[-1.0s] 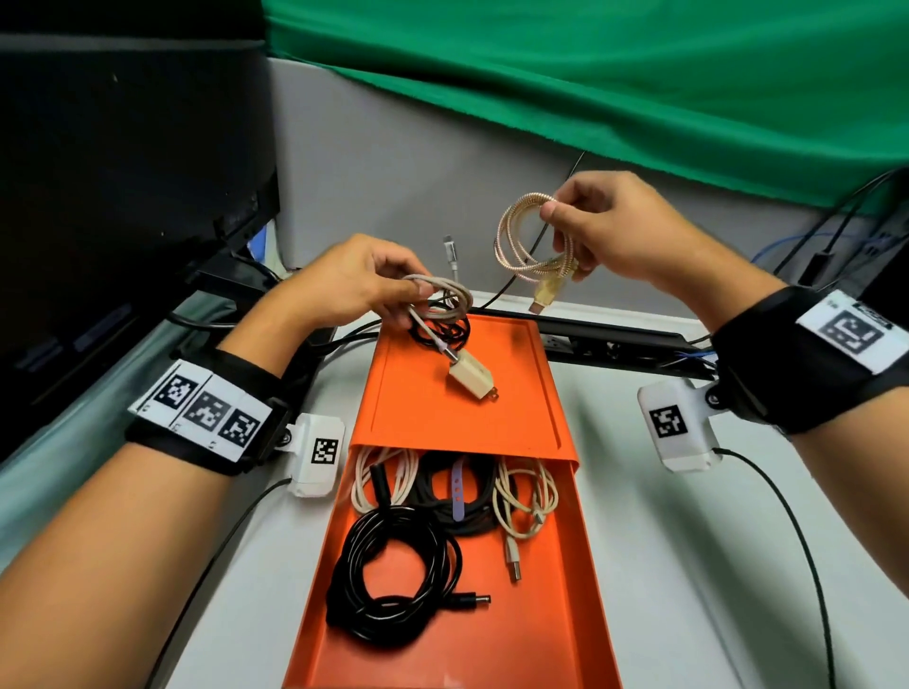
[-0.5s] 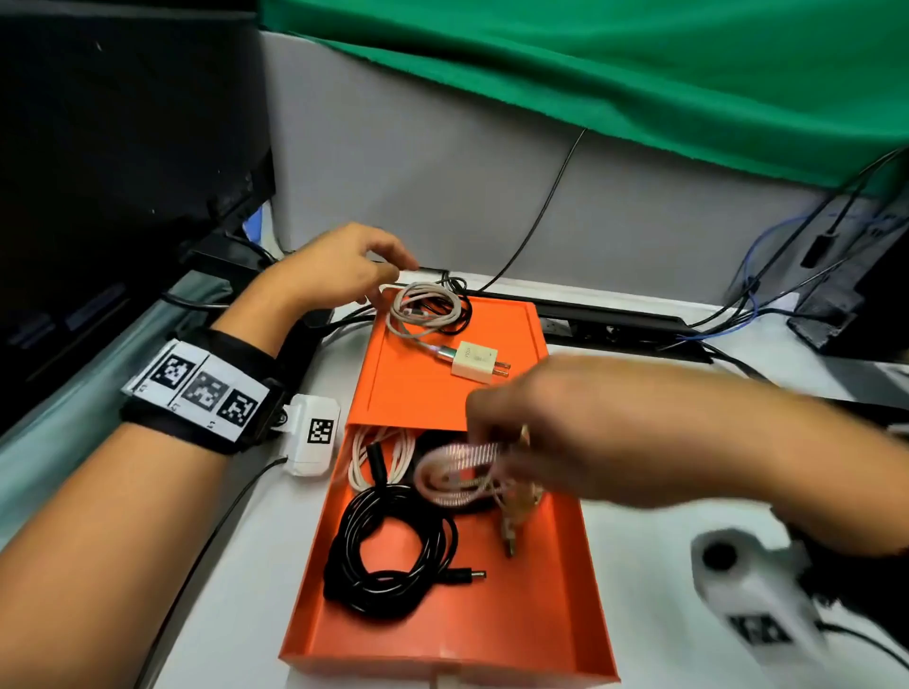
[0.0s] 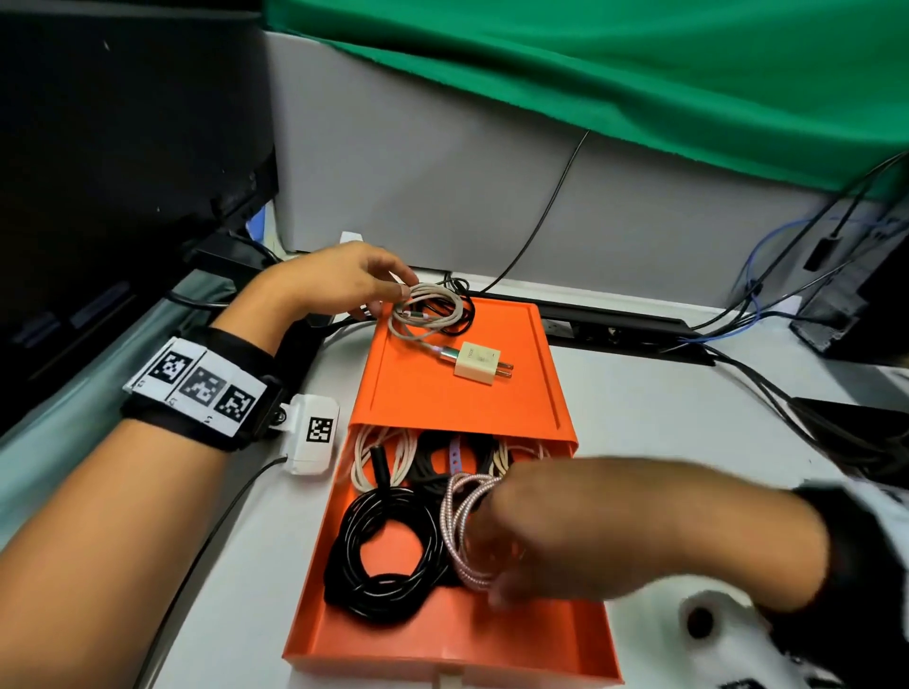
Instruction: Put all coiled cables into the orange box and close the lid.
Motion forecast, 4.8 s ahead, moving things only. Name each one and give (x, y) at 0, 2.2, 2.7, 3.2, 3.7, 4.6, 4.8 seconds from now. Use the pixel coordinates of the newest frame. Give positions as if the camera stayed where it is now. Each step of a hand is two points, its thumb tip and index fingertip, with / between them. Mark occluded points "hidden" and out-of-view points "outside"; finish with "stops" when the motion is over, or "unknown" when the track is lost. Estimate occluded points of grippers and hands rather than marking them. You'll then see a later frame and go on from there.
pink braided coiled cable: (466, 526) (496, 533) stops
grey coiled cable with beige charger: (433, 317) hidden (395, 617) (385, 612) (421, 573) stops
small thin black coiled cable: (454, 308) (454, 308) (454, 308) (454, 308) (454, 308) (428, 387) (422, 427)

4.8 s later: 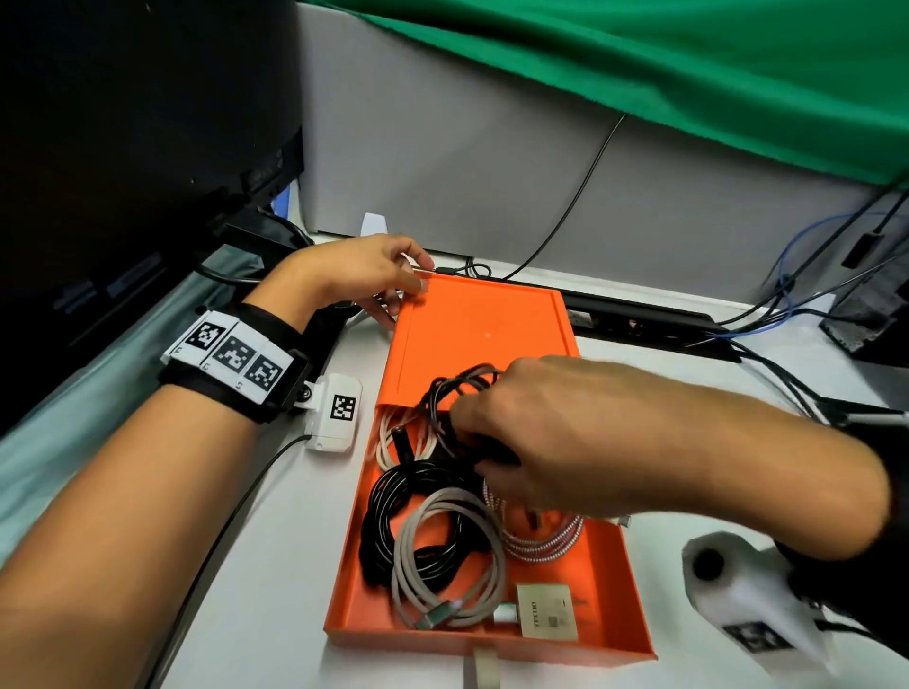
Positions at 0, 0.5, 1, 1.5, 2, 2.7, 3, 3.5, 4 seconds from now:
small thin black coiled cable: (454, 409) (419, 440) (418, 436) (441, 436) hidden hidden hidden hidden hidden
orange box drawer: (487, 540) (487, 540) (487, 540) (478, 537) (475, 485) (473, 434) stops
right hand: (470, 457)/(486, 452) (460, 459)/(447, 444) (445, 452)/(437, 421) (505, 643)/(493, 598) (552, 516)/(497, 500) (500, 424)/(516, 376) (510, 421)/(536, 367) (531, 428)/(553, 382) (520, 428)/(546, 360)

